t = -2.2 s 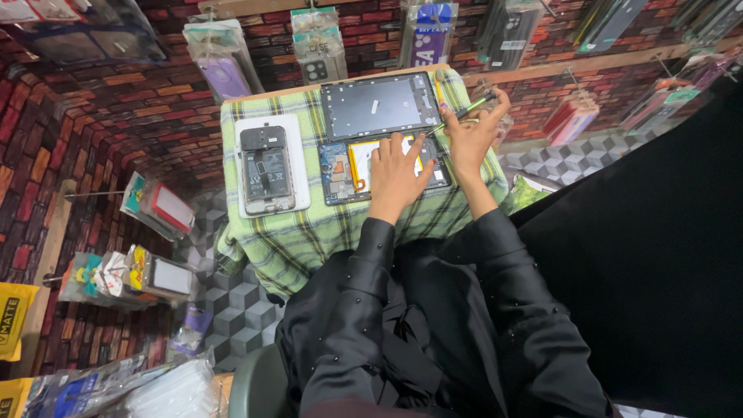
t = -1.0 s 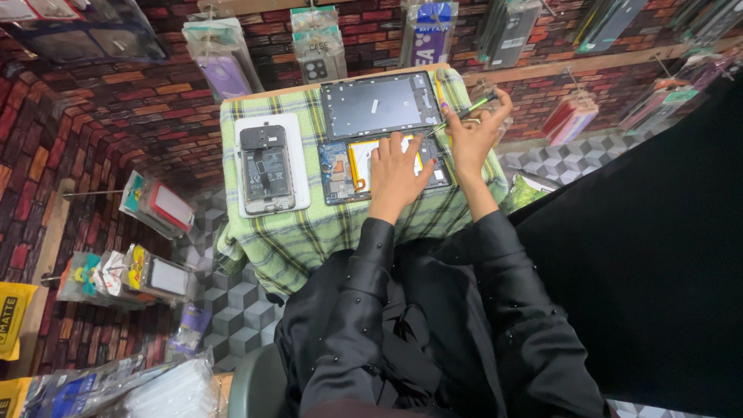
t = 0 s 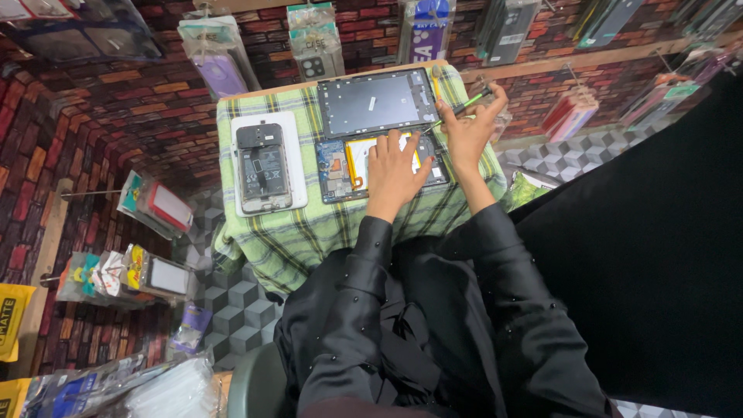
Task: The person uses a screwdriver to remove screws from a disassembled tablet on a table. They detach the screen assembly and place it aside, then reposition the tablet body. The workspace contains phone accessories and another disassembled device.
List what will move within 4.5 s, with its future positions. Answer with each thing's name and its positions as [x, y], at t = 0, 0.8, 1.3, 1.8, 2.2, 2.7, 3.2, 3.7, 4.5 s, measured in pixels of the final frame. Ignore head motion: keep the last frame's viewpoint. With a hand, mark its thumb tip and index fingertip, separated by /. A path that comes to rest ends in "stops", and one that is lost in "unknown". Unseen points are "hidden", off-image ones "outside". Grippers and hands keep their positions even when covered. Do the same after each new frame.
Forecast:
green and black screwdriver: [461, 108] [461, 108] [459, 107] [443, 105] [455, 107] stops
right hand: [441, 104]/[488, 83] [440, 103]/[488, 83] [437, 102]/[485, 79] [444, 108]/[467, 76] [461, 105]/[490, 78] stops

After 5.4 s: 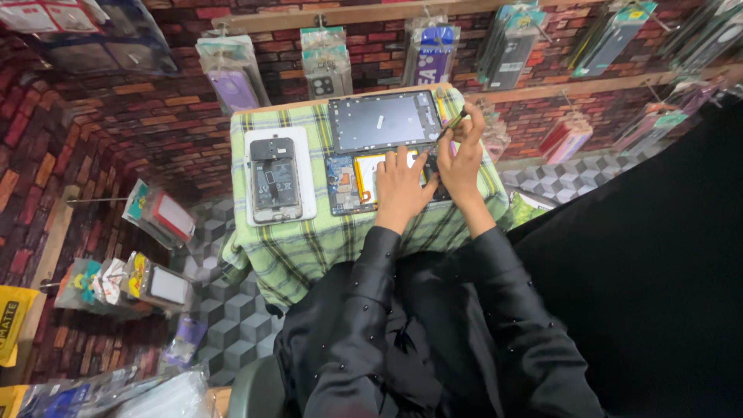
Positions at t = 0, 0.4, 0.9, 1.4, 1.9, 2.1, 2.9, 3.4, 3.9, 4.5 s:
green and black screwdriver: [449, 127] [444, 125] [450, 124] [448, 126] [448, 127] [452, 123] [455, 125] [445, 124] [449, 128] [469, 124]
left hand: [436, 178]/[424, 151] [435, 178]/[423, 151] [435, 178]/[419, 151] [434, 178]/[419, 152] [432, 179]/[422, 154] [434, 178]/[422, 153] [433, 179]/[421, 151] [432, 179]/[417, 153] [432, 180]/[418, 152] [400, 153]/[394, 130]
right hand: [449, 131]/[469, 104] [440, 132]/[456, 107] [451, 126]/[467, 101] [440, 130]/[463, 106] [438, 129]/[462, 103] [442, 128]/[467, 102] [441, 129]/[470, 105] [435, 136]/[461, 108] [437, 134]/[468, 111] [455, 123]/[498, 103]

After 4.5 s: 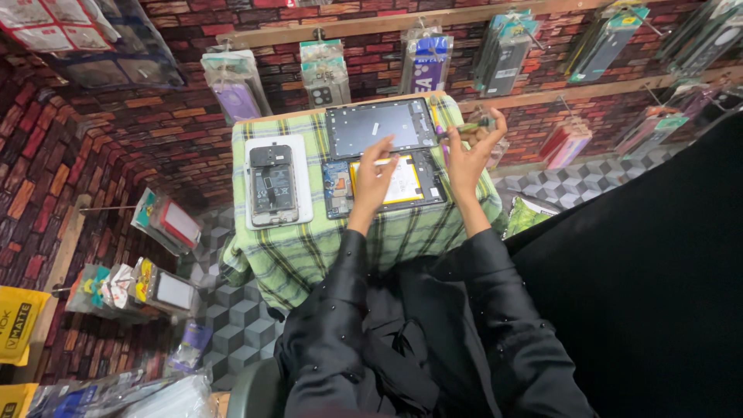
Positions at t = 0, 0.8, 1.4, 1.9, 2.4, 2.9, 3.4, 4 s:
green and black screwdriver: [464, 129] [420, 141] [405, 148] [406, 144] [421, 148] [410, 155] stops
left hand: [398, 158]/[392, 136] [378, 151]/[363, 131] [360, 212]/[364, 197] [361, 244]/[363, 208] [367, 202]/[366, 188] [376, 174]/[372, 170] [373, 172]/[372, 172] [368, 169]/[370, 169]
right hand: [451, 129]/[492, 108] [421, 145]/[438, 119] [416, 148]/[418, 141] [421, 145]/[421, 139] [437, 142]/[436, 142] [431, 146]/[430, 146] stops

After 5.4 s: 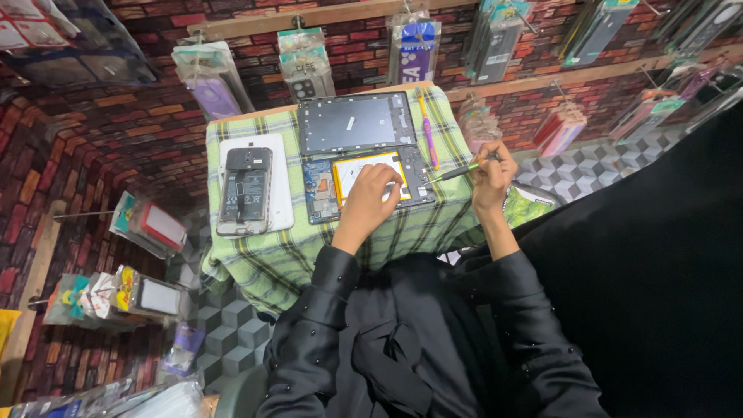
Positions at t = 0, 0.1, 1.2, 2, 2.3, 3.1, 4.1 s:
green and black screwdriver: [462, 170] [462, 170] [455, 175] [446, 172] stops
right hand: [485, 161]/[482, 157] [486, 162]/[482, 157] [476, 164]/[470, 161] stops

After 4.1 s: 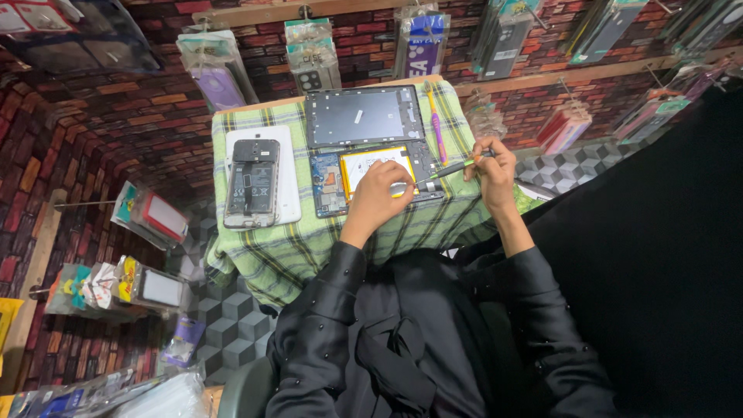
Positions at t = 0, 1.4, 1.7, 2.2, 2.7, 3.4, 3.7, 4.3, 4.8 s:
green and black screwdriver: [454, 168] [460, 169] [460, 161] [435, 114] [443, 120] [439, 120] [440, 118] [443, 118] [448, 118]
left hand: [410, 187]/[407, 186] [408, 183]/[404, 180] [408, 182]/[404, 178] [386, 139]/[385, 141] [378, 122]/[373, 118] [399, 126]/[401, 120] [400, 126]/[401, 122] [402, 125]/[405, 117] [408, 133]/[406, 128]
right hand: [480, 158]/[477, 154] [483, 150]/[474, 156] [486, 140]/[476, 147] [467, 105]/[454, 111] [474, 113]/[461, 115] [472, 113]/[460, 115] [464, 116]/[460, 111] [460, 117]/[457, 110] [465, 115]/[483, 98]

